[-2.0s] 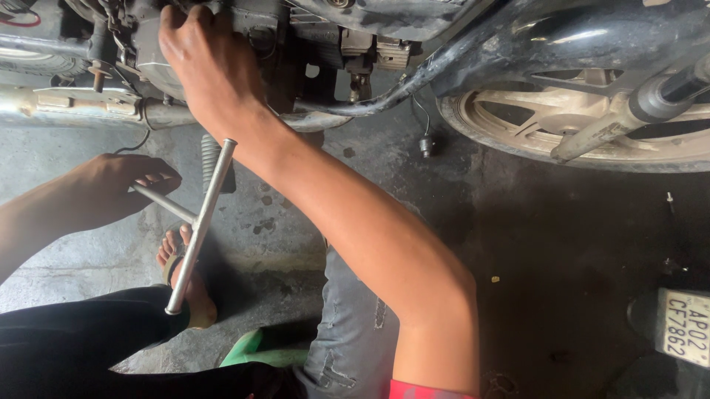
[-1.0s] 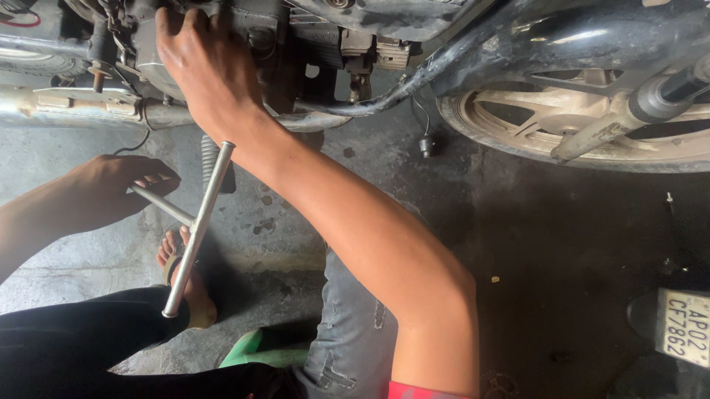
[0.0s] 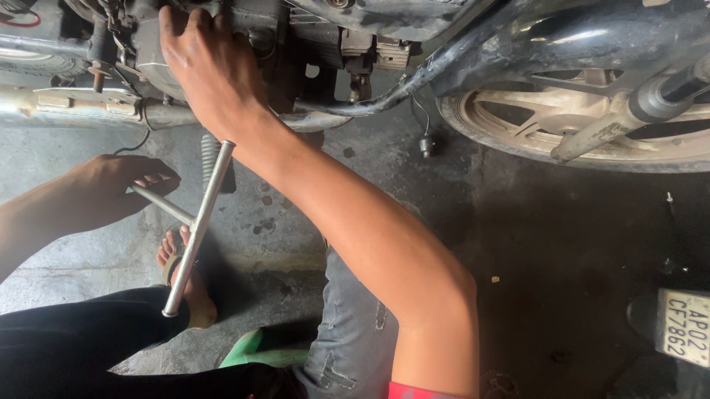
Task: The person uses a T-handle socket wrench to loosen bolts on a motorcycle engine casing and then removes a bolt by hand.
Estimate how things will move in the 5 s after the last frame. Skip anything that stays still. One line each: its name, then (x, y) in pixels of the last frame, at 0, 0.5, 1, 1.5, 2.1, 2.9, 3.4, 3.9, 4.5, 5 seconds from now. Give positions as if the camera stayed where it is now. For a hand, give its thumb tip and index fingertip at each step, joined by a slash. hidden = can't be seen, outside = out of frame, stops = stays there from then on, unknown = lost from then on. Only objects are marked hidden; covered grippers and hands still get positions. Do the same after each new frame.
left hand: (153, 197)/(177, 178) (151, 197)/(174, 179) (152, 197)/(173, 179) (159, 195)/(175, 180) (161, 194)/(174, 176) (164, 194)/(175, 179) (163, 194)/(175, 179) (163, 196)/(176, 181) (176, 205)/(184, 187) (174, 214)/(189, 194)
right hand: (211, 50)/(167, 2) (204, 52)/(169, 3) (209, 50)/(166, 3) (203, 51)/(168, 2) (200, 51)/(171, 2) (205, 49)/outside (201, 50)/(166, 4) (237, 25)/outside (284, 16)/(288, 32) (312, 41)/(318, 60)

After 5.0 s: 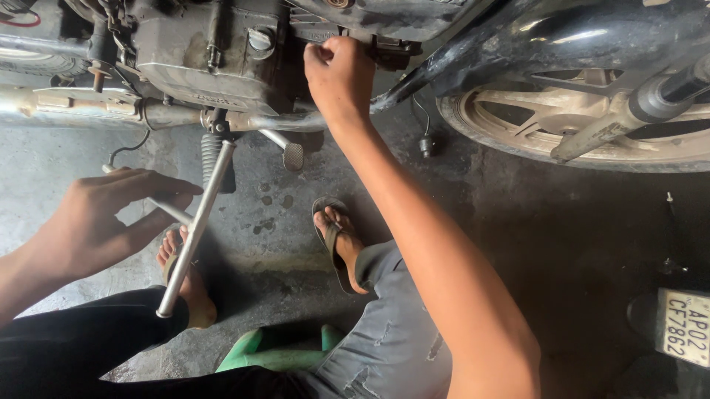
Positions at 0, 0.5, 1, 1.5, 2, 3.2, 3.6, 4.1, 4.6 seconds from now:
T-handle socket wrench: (195, 224) (206, 221) (210, 217) (208, 218) (207, 218) (207, 219) (207, 219) (202, 224) (206, 220)
left hand: (172, 215)/(187, 195) (185, 207)/(195, 188) (182, 192)/(196, 178) (181, 194)/(196, 180) (176, 193)/(187, 181) (177, 192)/(188, 179) (176, 191)/(188, 180) (162, 197)/(176, 182) (169, 194)/(180, 180)
right hand: (310, 42)/(316, 61) (290, 37)/(300, 55) (290, 10)/(287, 55) (293, 26)/(302, 55) (305, 97)/(308, 106) (304, 102)/(314, 98) (299, 101)/(308, 101) (298, 102)/(298, 113) (302, 105)/(297, 115)

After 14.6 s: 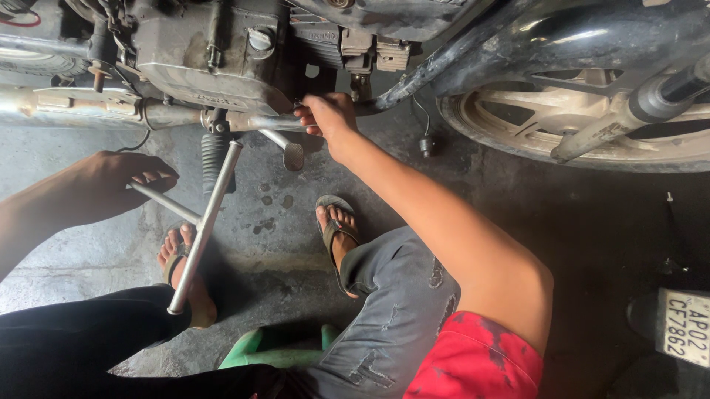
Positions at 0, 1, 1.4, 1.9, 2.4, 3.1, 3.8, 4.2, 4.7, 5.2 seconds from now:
left hand: (160, 190)/(172, 177) (135, 191)/(170, 175) (137, 192)/(170, 175) (136, 191)/(169, 175) (138, 191)/(169, 174) (136, 191)/(169, 175) (139, 190)/(170, 175) (138, 189)/(170, 175) (140, 190)/(169, 175) (145, 188)/(169, 176)

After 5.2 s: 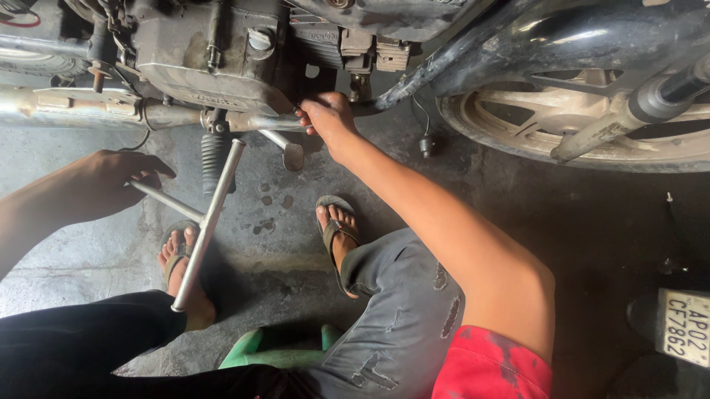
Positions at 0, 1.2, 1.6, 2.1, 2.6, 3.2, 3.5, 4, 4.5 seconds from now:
T-handle socket wrench: (205, 221) (197, 223) (192, 235) (203, 223) stops
left hand: (145, 187)/(169, 175) (146, 186)/(162, 176) (136, 198)/(145, 170) (142, 195)/(144, 164) (142, 192)/(139, 147) (139, 191)/(140, 161) (141, 191)/(142, 161) (143, 194)/(146, 160) (142, 194)/(148, 162)

